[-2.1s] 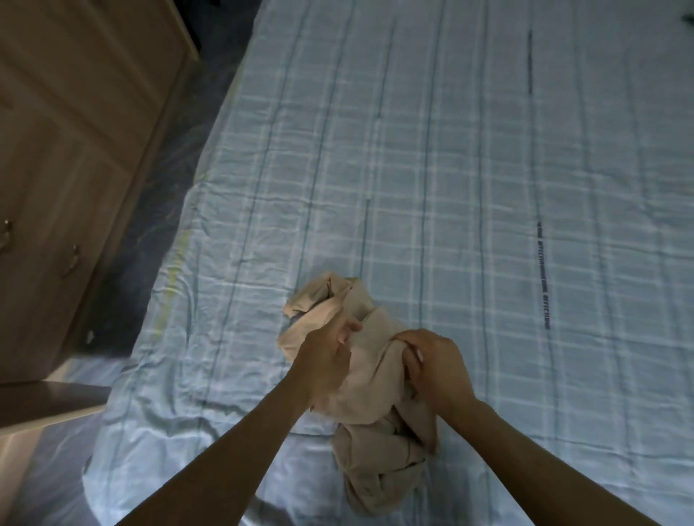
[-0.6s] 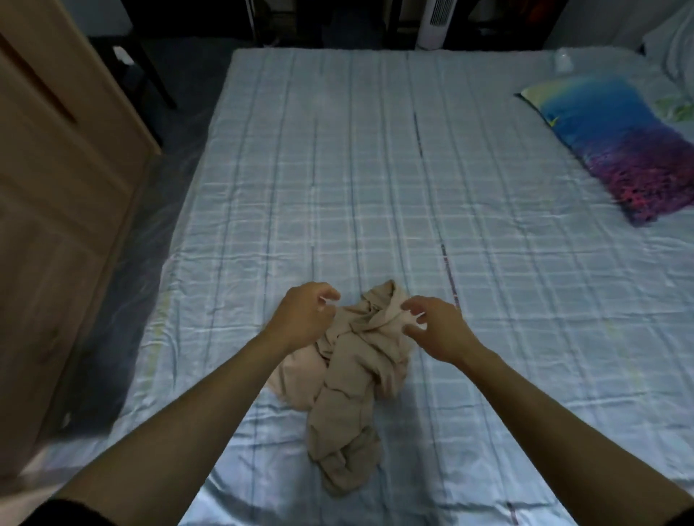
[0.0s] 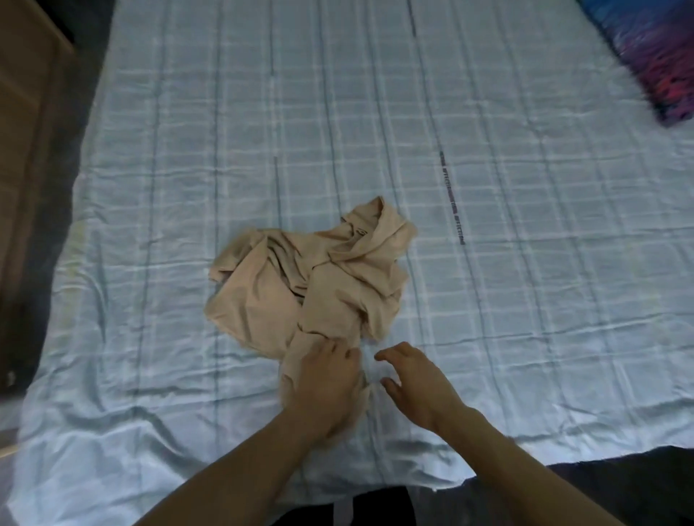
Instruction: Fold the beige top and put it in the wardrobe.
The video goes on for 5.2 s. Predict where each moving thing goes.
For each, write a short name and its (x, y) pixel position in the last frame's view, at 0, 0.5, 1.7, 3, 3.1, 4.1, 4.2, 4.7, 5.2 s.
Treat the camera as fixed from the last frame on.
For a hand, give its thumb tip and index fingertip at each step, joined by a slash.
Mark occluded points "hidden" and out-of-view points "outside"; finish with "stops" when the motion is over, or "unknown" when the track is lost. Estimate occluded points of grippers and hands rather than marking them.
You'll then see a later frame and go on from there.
left hand: (362, 374)/(352, 363) (336, 347)/(332, 349) unknown
right hand: (382, 376)/(374, 352) (395, 364)/(388, 339) unknown

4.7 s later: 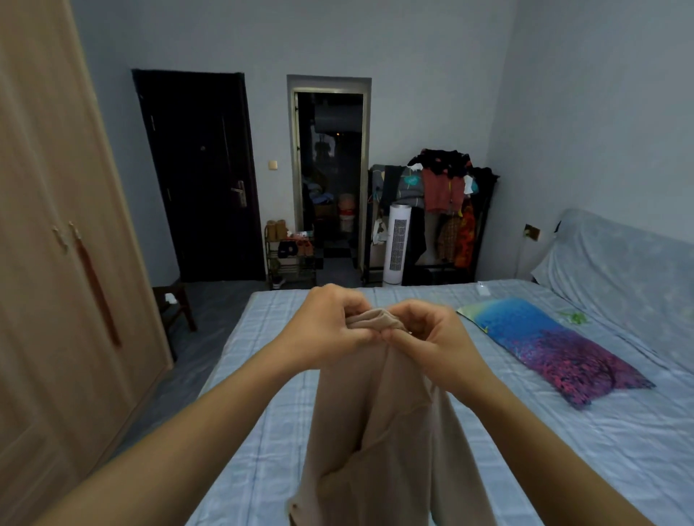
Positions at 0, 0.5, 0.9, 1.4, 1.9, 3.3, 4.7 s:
beige long-sleeved top: (382, 434) (353, 426) (364, 420) (383, 420) (349, 422) (350, 327) (348, 522)
left hand: (387, 334)/(378, 329) (383, 313)/(376, 313) (345, 310)/(347, 305) (374, 286)/(372, 291) (323, 309)/(325, 311) (318, 270)/(312, 275) outside
right hand: (384, 331)/(379, 321) (387, 394)/(389, 388) (409, 371)/(413, 371) (422, 417)/(430, 417) (438, 399)/(431, 401) (415, 311)/(416, 314) outside

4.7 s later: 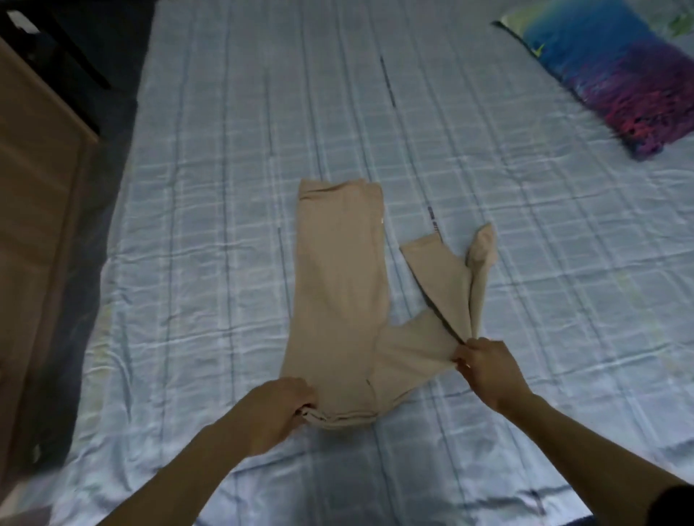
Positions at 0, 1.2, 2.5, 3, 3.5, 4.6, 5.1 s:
beige long-sleeved top: (352, 314) (333, 263) (326, 238) (332, 249) (348, 280) (360, 284) (381, 279)
left hand: (310, 414)/(312, 411) (319, 221)/(310, 204) (305, 188)/(309, 182) (334, 214)/(327, 193) (344, 238)/(337, 223) (449, 283)/(445, 269) (485, 270)/(477, 243)
right hand: (464, 375)/(463, 370) (334, 221)/(342, 201) (333, 228)/(341, 205) (334, 226)/(341, 205) (350, 228)/(357, 213) (515, 301)/(523, 277) (536, 280)/(533, 280)

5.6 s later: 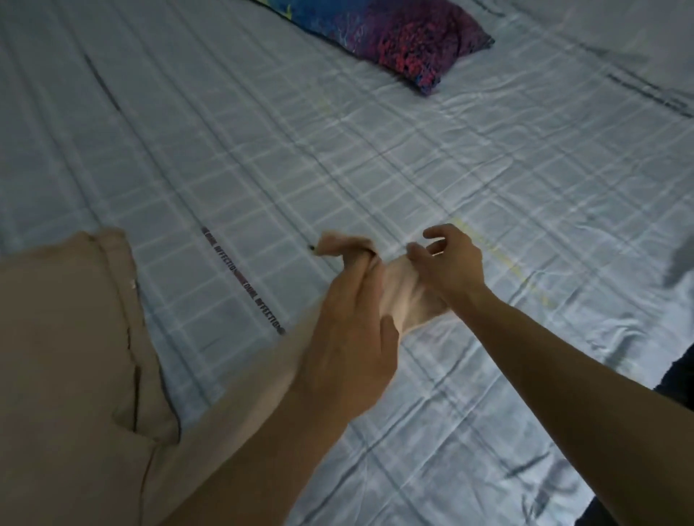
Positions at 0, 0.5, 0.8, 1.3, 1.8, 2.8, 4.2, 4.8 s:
beige long-sleeved top: (98, 396) (112, 389) (113, 389) (109, 365) (100, 341) (33, 360) (71, 450) (64, 502)
left hand: (385, 316)/(379, 265) (326, 354)/(327, 333) (330, 333)/(321, 302) (359, 281)/(357, 284) (376, 255)/(371, 252) (308, 192)/(318, 184) (29, 392)/(28, 352) outside/(55, 519)
right hand: (411, 242)/(422, 237) (408, 309)/(432, 289) (428, 332)/(422, 297) (409, 291)/(411, 293) (415, 250)/(403, 253) (328, 146)/(309, 180) (50, 415)/(64, 361) outside/(85, 483)

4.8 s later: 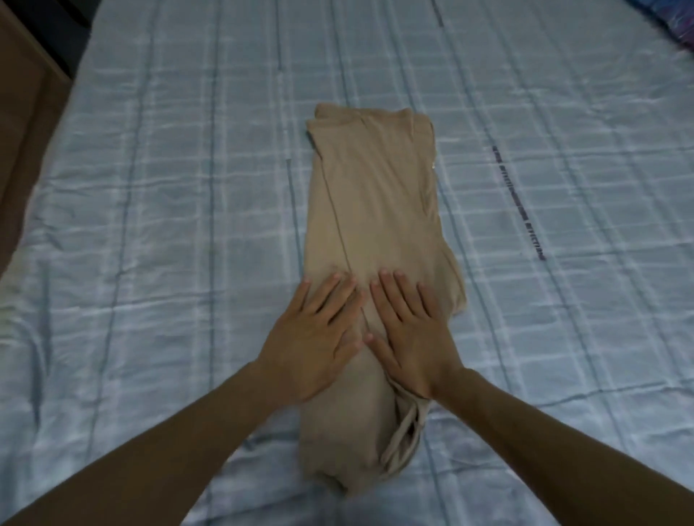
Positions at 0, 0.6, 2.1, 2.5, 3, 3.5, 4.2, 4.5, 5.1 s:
beige long-sleeved top: (371, 287) (376, 305) (377, 177) (370, 183) (371, 174) (375, 170) (375, 219) (379, 199) (371, 207)
left hand: (354, 340)/(355, 296) (314, 481)/(334, 425) (334, 111)/(331, 109) (332, 117)/(326, 103) (359, 183)/(356, 160) (327, 251)/(341, 227) (323, 243)/(328, 224) (325, 158)/(325, 145) (362, 214)/(359, 181)
right hand: (371, 328)/(381, 285) (387, 472)/(391, 398) (406, 117)/(411, 130) (398, 130)/(415, 109) (375, 184)/(385, 151) (417, 240)/(399, 211) (435, 257)/(427, 234) (431, 160)/(441, 148) (374, 206)/(377, 176)

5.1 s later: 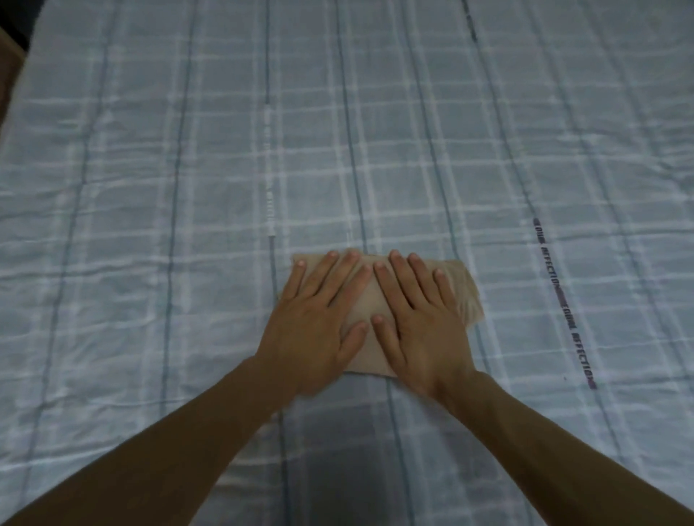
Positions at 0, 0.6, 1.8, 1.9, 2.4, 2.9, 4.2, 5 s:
left hand: (362, 324)/(360, 272) (336, 363)/(357, 311) unknown
right hand: (379, 314)/(384, 266) (391, 367)/(388, 305) unknown

